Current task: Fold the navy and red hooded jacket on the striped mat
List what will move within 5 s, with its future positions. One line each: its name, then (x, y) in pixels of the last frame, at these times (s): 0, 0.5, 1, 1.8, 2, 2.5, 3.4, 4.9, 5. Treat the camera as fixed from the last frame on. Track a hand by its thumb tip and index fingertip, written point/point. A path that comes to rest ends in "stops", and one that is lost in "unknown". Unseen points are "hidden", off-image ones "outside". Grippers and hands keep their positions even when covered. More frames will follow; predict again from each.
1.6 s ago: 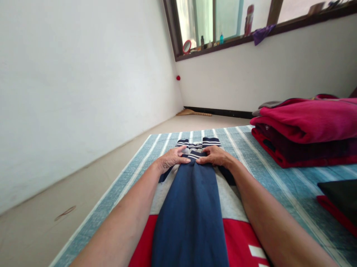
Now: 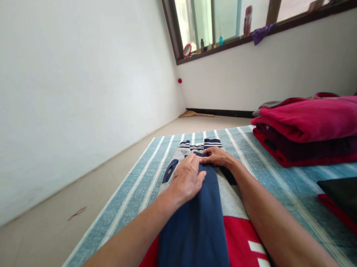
left hand: (203, 171)/(200, 159) (216, 188)/(204, 169) (210, 186)/(201, 170) (205, 186)/(208, 183) (205, 186)/(208, 186) (206, 185)/(208, 188) (207, 185)/(204, 169) (168, 176)/(170, 174) (167, 175)/(170, 173)
right hand: (196, 161)/(202, 162) (197, 161)/(203, 162) (198, 160)/(198, 159) (194, 168)/(191, 153) (196, 167)/(194, 150) (200, 162)/(196, 156) (195, 145)/(198, 151) (185, 173)/(171, 169) (185, 174)/(170, 172)

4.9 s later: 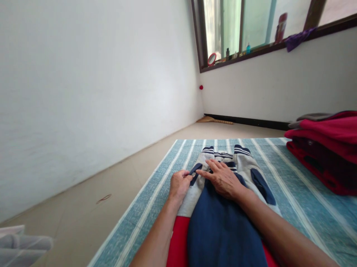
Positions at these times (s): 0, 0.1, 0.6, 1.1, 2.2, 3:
left hand: (193, 177)/(195, 176) (193, 176)/(195, 174) (192, 174)/(190, 170) (189, 175)/(195, 172) stops
right hand: (211, 176)/(197, 170) (211, 178)/(196, 173) (211, 178)/(199, 178) (209, 178)/(198, 177) stops

